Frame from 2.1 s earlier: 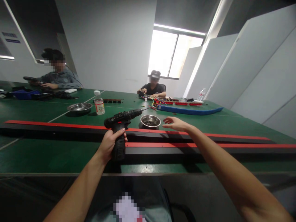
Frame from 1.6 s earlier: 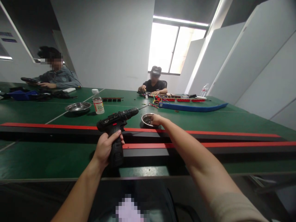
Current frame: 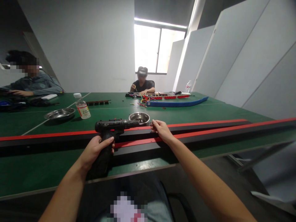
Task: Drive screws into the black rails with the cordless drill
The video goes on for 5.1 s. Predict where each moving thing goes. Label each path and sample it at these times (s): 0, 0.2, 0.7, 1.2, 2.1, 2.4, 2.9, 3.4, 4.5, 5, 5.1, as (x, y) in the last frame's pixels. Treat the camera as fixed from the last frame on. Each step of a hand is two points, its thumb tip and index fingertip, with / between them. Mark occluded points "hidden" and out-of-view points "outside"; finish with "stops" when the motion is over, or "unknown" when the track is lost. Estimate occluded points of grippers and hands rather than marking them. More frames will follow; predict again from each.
black cordless drill: (110, 130) (110, 130) (110, 130) (111, 128) (135, 99) (139, 98) (138, 99) (115, 109) (97, 127) (100, 126) (100, 126)
long black rail with red stripe: (141, 132) (141, 132) (141, 132) (141, 132) (141, 132) (141, 132) (141, 132) (141, 132) (140, 132) (150, 130) (149, 130)
left hand: (115, 139)/(114, 143) (115, 139)/(114, 143) (115, 139)/(114, 142) (115, 136)/(112, 142) (128, 109)/(128, 100) (134, 107)/(130, 99) (131, 107)/(129, 99) (115, 122)/(112, 119) (107, 129)/(107, 133) (111, 130)/(111, 135) (111, 130)/(111, 135)
right hand: (151, 120)/(151, 126) (151, 120)/(151, 127) (151, 120)/(151, 127) (150, 121)/(152, 128) (148, 124)/(151, 128) (148, 124)/(151, 129) (147, 125)/(150, 129) (141, 120)/(144, 121) (142, 138)/(144, 131) (163, 130)/(161, 125) (156, 123)/(156, 121)

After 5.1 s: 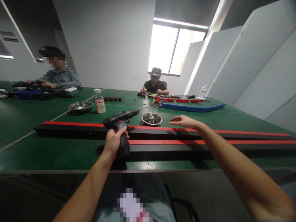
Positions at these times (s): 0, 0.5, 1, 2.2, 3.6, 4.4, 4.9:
black cordless drill: (118, 122) (120, 122) (121, 122) (129, 127) (129, 127) (130, 125) (132, 106)
left hand: (128, 127)/(127, 132) (129, 127)/(128, 133) (130, 128)/(128, 134) (135, 137)/(131, 143) (135, 137)/(131, 142) (136, 134)/(131, 139) (132, 117)/(128, 116)
right hand: (169, 125)/(169, 124) (146, 125)/(146, 123) (150, 115)/(151, 118) (166, 122)/(167, 129) (166, 121)/(167, 129) (165, 122)/(167, 130) (161, 126)/(162, 129)

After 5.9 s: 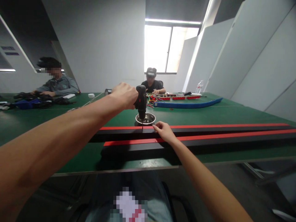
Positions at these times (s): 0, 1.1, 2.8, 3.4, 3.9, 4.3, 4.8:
black cordless drill: (141, 99) (105, 115) (111, 124) (111, 124) (114, 125) (118, 126) (120, 128)
left hand: (134, 107)/(131, 100) (114, 122)/(109, 128) (118, 127)/(120, 134) (119, 128)/(120, 134) (121, 130)/(122, 136) (124, 134)/(124, 138) (125, 136)/(124, 139)
right hand: (153, 126)/(155, 129) (145, 118)/(148, 120) unknown

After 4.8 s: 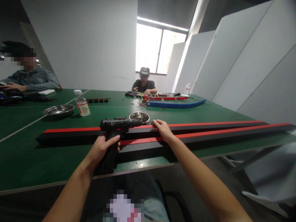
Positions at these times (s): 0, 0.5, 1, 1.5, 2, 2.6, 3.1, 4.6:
black cordless drill: (115, 128) (115, 127) (102, 114) (127, 98) (133, 97) (132, 98) hidden (96, 131)
left hand: (121, 137)/(119, 139) (121, 136)/(119, 139) (108, 124)/(100, 131) (121, 109)/(119, 101) (128, 100)/(122, 96) (126, 102)/(122, 99) unknown
right hand: (152, 120)/(153, 126) (152, 120)/(152, 126) (140, 118)/(142, 119) (145, 118)/(146, 120) (153, 136)/(156, 142) (155, 142)/(158, 147) (163, 135)/(162, 137) (166, 160)/(163, 143)

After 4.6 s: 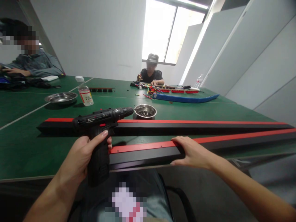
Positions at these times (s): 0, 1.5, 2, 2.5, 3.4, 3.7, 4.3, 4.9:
black cordless drill: (98, 125) (76, 130) (82, 128) (84, 130) (79, 128) (75, 129) (104, 107) (113, 110)
long black rail with red stripe: (230, 144) (227, 144) (227, 140) (227, 140) (227, 140) (225, 141) (221, 136) (213, 135)
left hand: (110, 132)/(110, 137) (89, 143)/(90, 150) (94, 144)/(97, 148) (95, 142)/(96, 150) (91, 140)/(93, 146) (88, 140)/(89, 146) (112, 113)/(114, 118) (119, 117)/(120, 122)
right hand: (173, 160)/(171, 141) (175, 163)/(173, 143) (166, 132)/(165, 121) (164, 127)/(164, 121) (156, 130)/(156, 122) (159, 152)/(160, 136) (154, 129)/(157, 121) (141, 114)/(142, 114)

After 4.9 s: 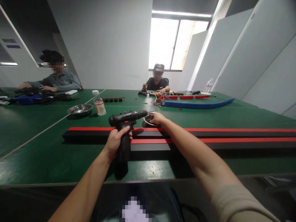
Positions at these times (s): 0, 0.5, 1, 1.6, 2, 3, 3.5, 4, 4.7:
right hand: (150, 123)/(151, 122) (152, 118)/(154, 121) (151, 118)/(152, 118) (159, 114)/(159, 114) (160, 114)/(160, 114) stops

